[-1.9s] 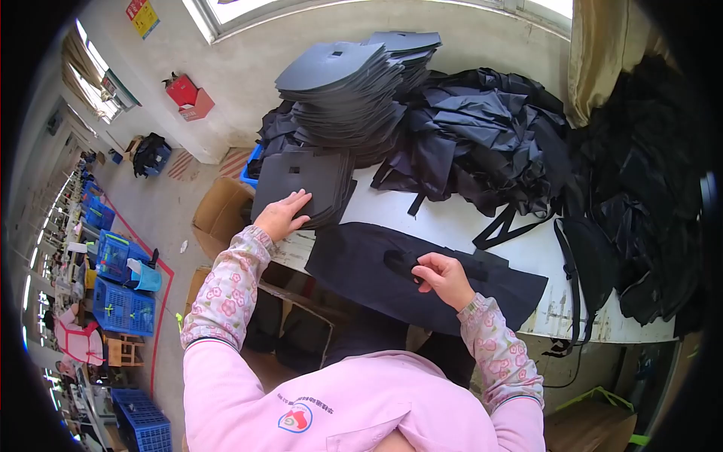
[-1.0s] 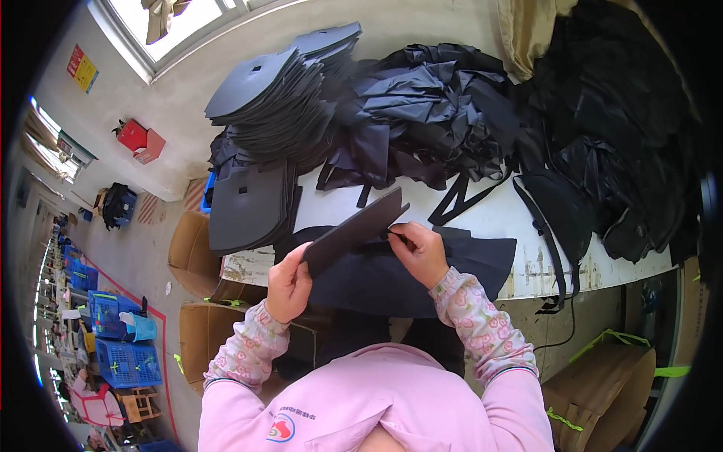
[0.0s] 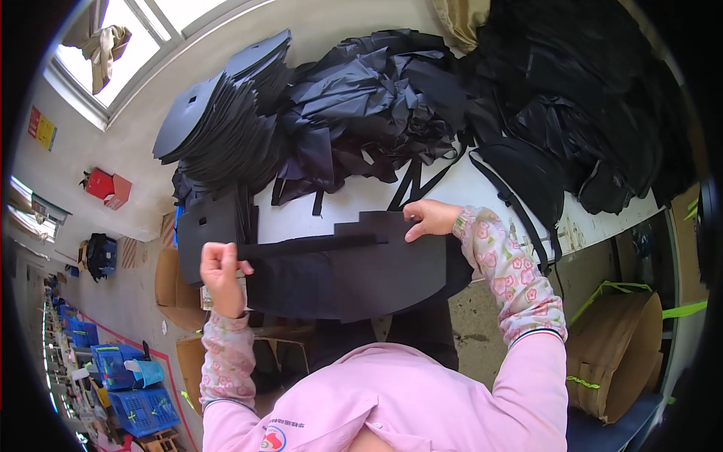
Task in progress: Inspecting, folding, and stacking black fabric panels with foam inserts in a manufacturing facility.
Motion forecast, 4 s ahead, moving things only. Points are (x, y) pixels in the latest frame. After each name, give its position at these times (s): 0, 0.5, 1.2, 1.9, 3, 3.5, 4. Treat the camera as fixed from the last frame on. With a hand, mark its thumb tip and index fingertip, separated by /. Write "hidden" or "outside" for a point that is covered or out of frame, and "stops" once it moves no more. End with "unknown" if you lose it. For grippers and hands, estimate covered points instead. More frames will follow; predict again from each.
black fabric panel with strap: (311, 282) (313, 313) stops
gray foam insert: (390, 271) (404, 271) (404, 277) (416, 272) (396, 290) stops
black fabric panel with strap: hidden hidden hidden hidden (317, 170) (321, 207) (363, 216)
left hand: (230, 245)/(230, 254) (346, 242)/(342, 215) (391, 253)/(405, 234) (399, 306)/(409, 259) (309, 203)/(298, 200) (289, 191)/(305, 184) (286, 209)/(282, 198)
right hand: (408, 240)/(406, 222) (419, 250)/(424, 228) (414, 252)/(424, 235) (410, 224)/(410, 201) (371, 182)/(362, 149) (328, 169)/(322, 160) (439, 170)/(430, 151)

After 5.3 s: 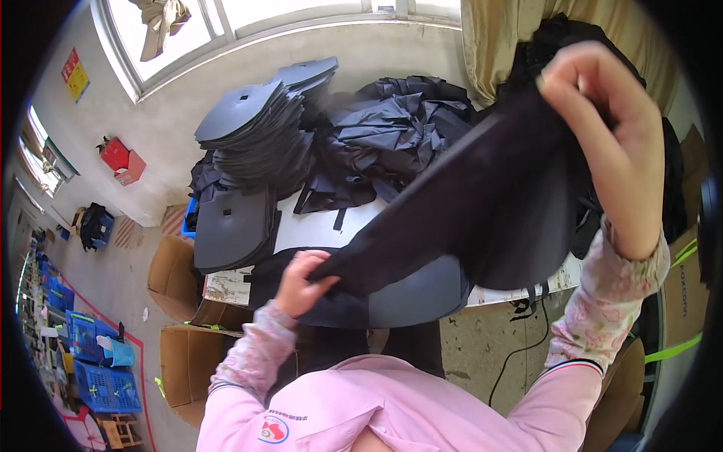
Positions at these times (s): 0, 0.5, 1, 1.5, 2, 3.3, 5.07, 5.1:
black fabric panel with strap: (474, 203) (351, 307) (353, 291) (350, 291) (331, 294) (327, 308) (328, 295) (328, 295)
gray foam insert: (232, 228) (232, 228) (232, 228) (232, 228) (232, 228) (359, 288) (400, 289) (400, 289)
left hand: (336, 280)/(328, 267) (261, 292)/(254, 287) (275, 272)/(270, 263) (236, 265)/(233, 258) (305, 258)/(295, 232) (339, 288)/(333, 255) (389, 273)/(405, 256) (389, 273)/(406, 256)
right hand: (557, 87)/(564, 91) (455, 287)/(461, 285) (408, 288)/(407, 267) (398, 313)/(391, 278) (335, 276)/(331, 272) (361, 265)/(356, 259) (414, 273)/(408, 240) (414, 273)/(408, 240)

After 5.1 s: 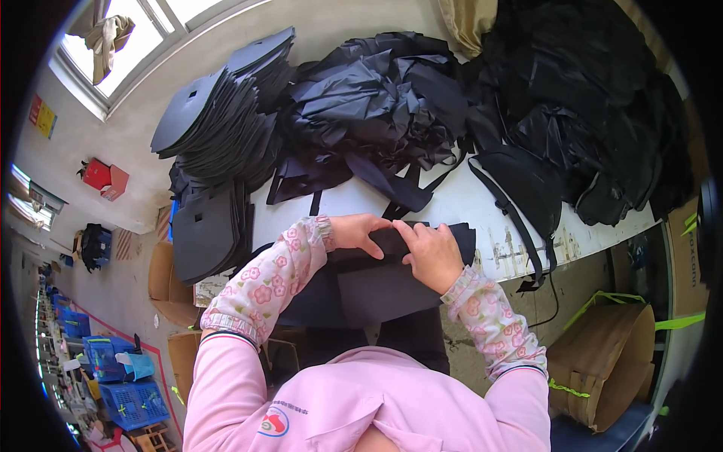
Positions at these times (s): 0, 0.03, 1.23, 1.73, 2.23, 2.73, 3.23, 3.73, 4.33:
black fabric panel with strap: (384, 181) (384, 181) (345, 245) (326, 209) (202, 179) (411, 193) (350, 286) (344, 281) (312, 289)
left hand: (381, 261)/(399, 239) (381, 261)/(400, 238) (330, 211)/(334, 201) (307, 207)/(301, 183) (326, 205)/(295, 169) (251, 269)/(254, 262) (257, 278)/(251, 270) (257, 267)/(254, 258) (260, 282)/(263, 260)
right hand: (410, 259)/(399, 223) (410, 258)/(399, 223) (329, 360)/(322, 355) (341, 173)/(320, 128) (169, 193)/(94, 189) (556, 52)/(542, 18) (458, 261)/(461, 257) (391, 298)/(383, 258) (342, 290)/(328, 240)

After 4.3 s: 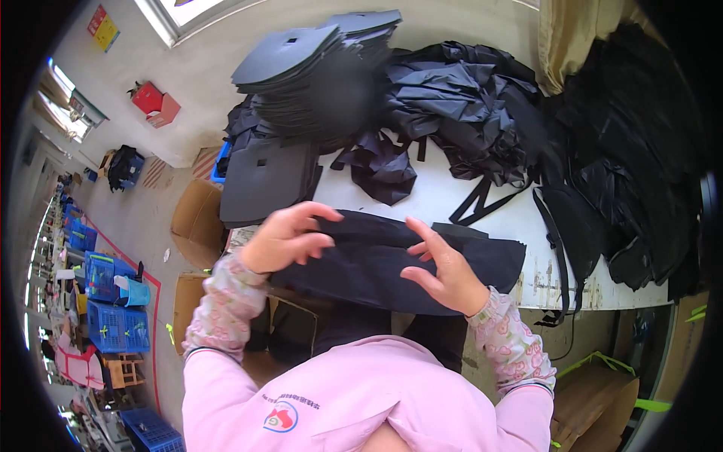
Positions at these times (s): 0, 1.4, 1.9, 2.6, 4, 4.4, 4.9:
black fabric panel with strap: (378, 266) (381, 268) (436, 293) (361, 258) (391, 269) stops
gray foam insert: (265, 180) (365, 216) (389, 274) (453, 273) (455, 280) stops
black fabric panel with strap: (382, 167) (382, 167) (382, 167) (382, 167) (382, 167) (382, 167) (441, 146)
left hand: (330, 244)/(338, 223) (315, 250)/(335, 221) (387, 249)/(384, 230) (228, 202)/(226, 202) (441, 258)/(458, 233) (435, 201)/(437, 175) (407, 135)/(399, 135)
right hand: (408, 274)/(410, 223) (400, 219)/(403, 216) (405, 240)/(396, 241) (470, 248)/(461, 224) (466, 262)/(467, 222) (459, 262)/(459, 227) (456, 252)/(458, 224)

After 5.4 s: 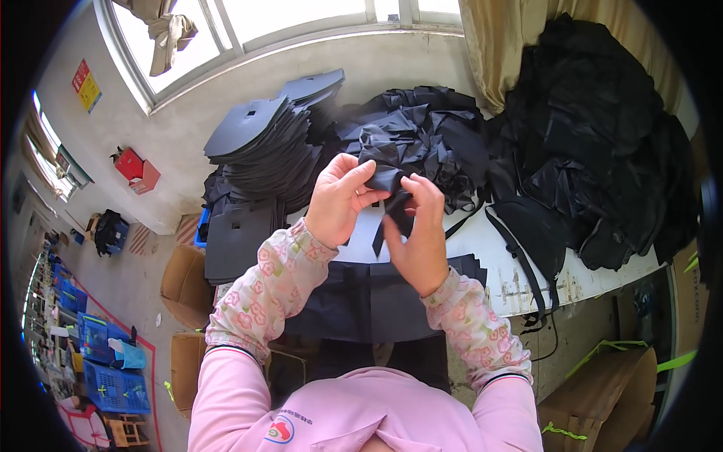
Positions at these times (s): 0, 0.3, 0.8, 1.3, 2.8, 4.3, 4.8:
black fabric panel with strap: (387, 190) (405, 178) (386, 254) (354, 342) (346, 302) (354, 314) (378, 314)
gray foam insert: (237, 240) (237, 240) (237, 240) (237, 240) (237, 240) (333, 259) (349, 293)
left hand: (369, 163)/(362, 166) (391, 185)/(360, 143) (341, 230)/(343, 218) (255, 321)/(247, 312) (303, 263)/(291, 252) (297, 301)/(313, 284) (346, 293)/(341, 267)
right hand: (388, 223)/(405, 180) (450, 194)/(448, 180) (421, 337)/(427, 328) (461, 349)/(463, 338) (380, 300)/(371, 261) (363, 261)/(367, 258) (359, 276)/(352, 274)

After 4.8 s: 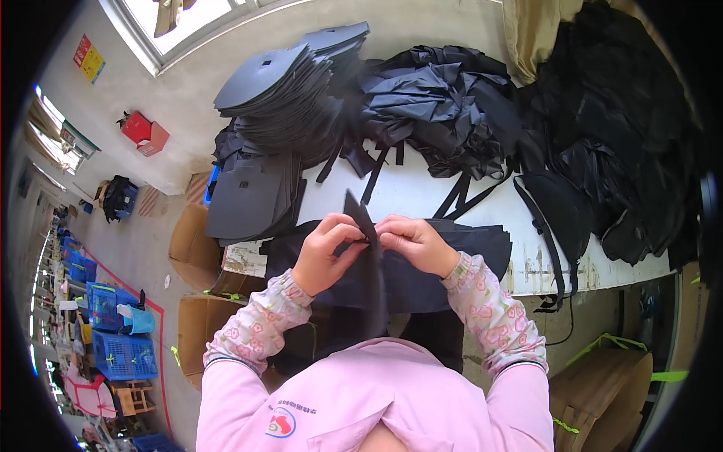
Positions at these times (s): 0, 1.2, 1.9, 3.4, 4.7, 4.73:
black fabric panel with strap: (401, 282) (339, 263) stops
gray foam insert: (371, 258) (433, 267) (434, 272) (449, 267) stops
black fabric panel with strap: hidden hidden hidden (404, 123) (423, 166) (422, 175)
left hand: (367, 257)/(363, 228) (359, 223)/(358, 201) (420, 252)/(435, 241) (406, 274)/(414, 255) (377, 184)/(370, 116) (391, 197)/(377, 120)
right hand: (382, 240)/(375, 237) (447, 248)/(442, 218) (447, 252)/(442, 221) (412, 184)/(410, 175) (466, 70)/(480, 58) (455, 75)/(468, 58)

